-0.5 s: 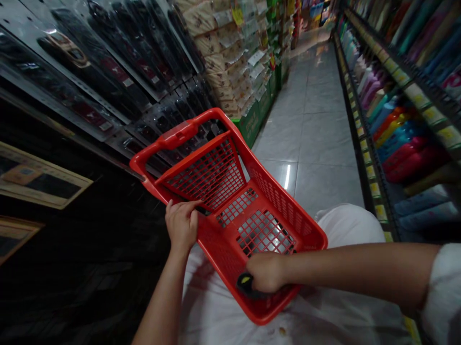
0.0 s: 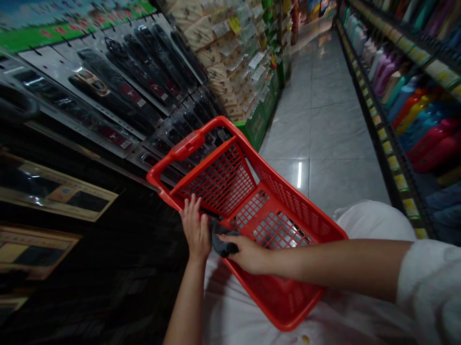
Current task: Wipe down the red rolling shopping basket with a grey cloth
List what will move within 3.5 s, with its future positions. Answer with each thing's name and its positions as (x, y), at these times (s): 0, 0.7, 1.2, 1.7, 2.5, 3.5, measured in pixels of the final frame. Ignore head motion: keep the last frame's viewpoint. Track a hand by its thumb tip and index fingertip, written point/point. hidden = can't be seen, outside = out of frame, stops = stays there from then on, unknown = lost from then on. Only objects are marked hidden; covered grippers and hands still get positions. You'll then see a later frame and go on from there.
red rolling shopping basket: (246, 220) (249, 222) (250, 222) (246, 217) (243, 212) (238, 210)
grey cloth: (223, 240) (210, 225) (206, 214) (231, 233) (280, 273) hidden
left hand: (204, 215)/(202, 198) (187, 229)/(178, 205) (191, 222)/(189, 201) (207, 216)/(204, 200) (209, 218)/(213, 204) (210, 217)/(215, 204)
right hand: (220, 254)/(208, 245) (209, 234)/(200, 221) (208, 224)/(202, 220) unknown

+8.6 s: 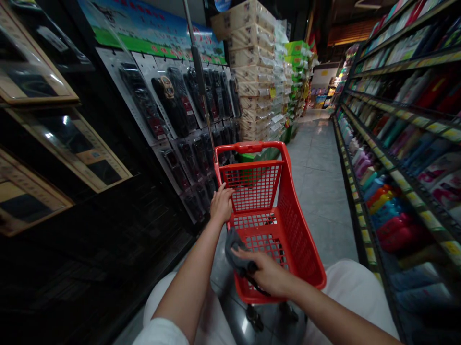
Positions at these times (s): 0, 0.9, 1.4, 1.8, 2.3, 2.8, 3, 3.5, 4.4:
red rolling shopping basket: (265, 218) (258, 210) (256, 207) (256, 207) (253, 206) (249, 212) (246, 211) (244, 208) (251, 200)
grey cloth: (238, 254) (243, 283) (243, 273) (293, 260) (295, 235) (279, 200) (280, 202) (281, 170) (281, 188)
left hand: (228, 198)/(236, 191) (227, 222)/(221, 207) (226, 219)/(221, 204) (226, 218)/(222, 203) (225, 217)/(221, 200) (219, 216)/(215, 201) (217, 215)/(214, 200) (217, 208)/(214, 195) (249, 240)/(253, 230)
right hand: (248, 274)/(225, 254) (267, 298)/(233, 282) (255, 290)/(235, 280) (298, 270)/(290, 272) (304, 247)/(290, 243) (288, 209)/(274, 204) (289, 212)/(275, 206) (288, 181)/(275, 178) (282, 197)/(272, 197)

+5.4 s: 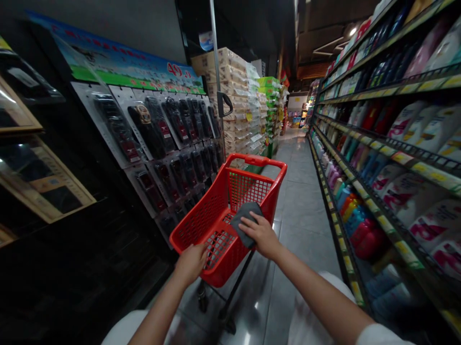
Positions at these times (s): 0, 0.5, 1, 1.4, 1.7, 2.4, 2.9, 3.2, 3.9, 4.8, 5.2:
red rolling shopping basket: (228, 217) (232, 212) (222, 223) (217, 224) (217, 225) (222, 222) (222, 220) (224, 219) (230, 213) (236, 210) (237, 212)
grey cloth: (246, 221) (294, 200) (279, 194) (291, 194) (273, 203) (280, 190) (280, 203) (280, 220) (273, 229) (269, 220) (271, 218)
left hand: (207, 250)/(214, 246) (236, 244)/(237, 235) (221, 257)/(224, 238) (240, 227)/(251, 211) (241, 229)/(252, 213) (252, 225)/(254, 211) (253, 224)/(254, 212) (253, 223)/(254, 210) (259, 221)/(260, 206) (263, 213)/(263, 206) (264, 211)/(266, 205)
right hand: (254, 232)/(241, 223) (293, 205)/(295, 196) (276, 201)/(277, 187) (288, 204)/(289, 188) (270, 210)/(270, 192) (274, 203)/(275, 188) (272, 208)/(282, 197) (269, 215)/(271, 204) (273, 232)/(276, 224) (265, 219)/(268, 210) (266, 218)/(269, 209)

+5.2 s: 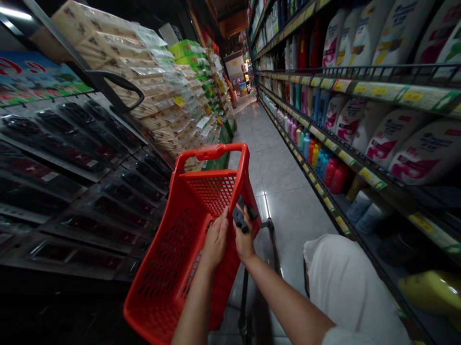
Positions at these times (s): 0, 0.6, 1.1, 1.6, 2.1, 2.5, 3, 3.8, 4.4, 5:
red rolling shopping basket: (193, 240) (196, 238) (196, 239) (197, 233) (198, 233) (197, 233) (197, 234) (193, 231) (190, 223) (189, 221)
grey cloth: (242, 217) (247, 235) (245, 248) (254, 229) (256, 248) (250, 245) (240, 241) (229, 249) (228, 237) (232, 214)
left hand: (226, 220)/(229, 207) (228, 223)/(230, 207) (229, 221)/(230, 206) (229, 221)/(229, 205) (228, 220)/(228, 205) (228, 218)/(228, 204) (214, 269)/(216, 245) (209, 274)/(210, 253) (213, 252)/(213, 235) (213, 250)/(213, 235)
right hand: (236, 220)/(237, 207) (241, 238)/(244, 224) (237, 251)/(242, 235) (249, 237)/(253, 224) (254, 240)/(253, 239) unknown

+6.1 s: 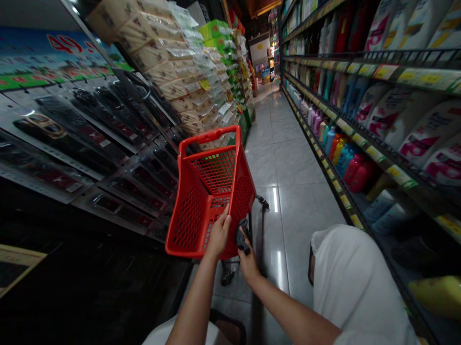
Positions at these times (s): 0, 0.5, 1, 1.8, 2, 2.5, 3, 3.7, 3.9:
red rolling shopping basket: (211, 194) (214, 194) (218, 187) (219, 184) (218, 184) (213, 186) stops
grey cloth: (243, 238) (251, 222) (260, 208) (258, 222) (259, 219) (262, 213) (266, 206) (258, 222) hidden
left hand: (231, 215)/(230, 205) (240, 209)/(239, 198) (230, 235)/(232, 222) (229, 230)/(226, 233) (232, 228)/(228, 232) (232, 225)/(228, 230) (242, 220)/(237, 225) (250, 213)/(247, 217) (253, 211)/(250, 216)
right hand: (235, 242)/(237, 227) (246, 231)/(245, 217) (255, 217)/(254, 207) (254, 228)/(255, 215) unknown

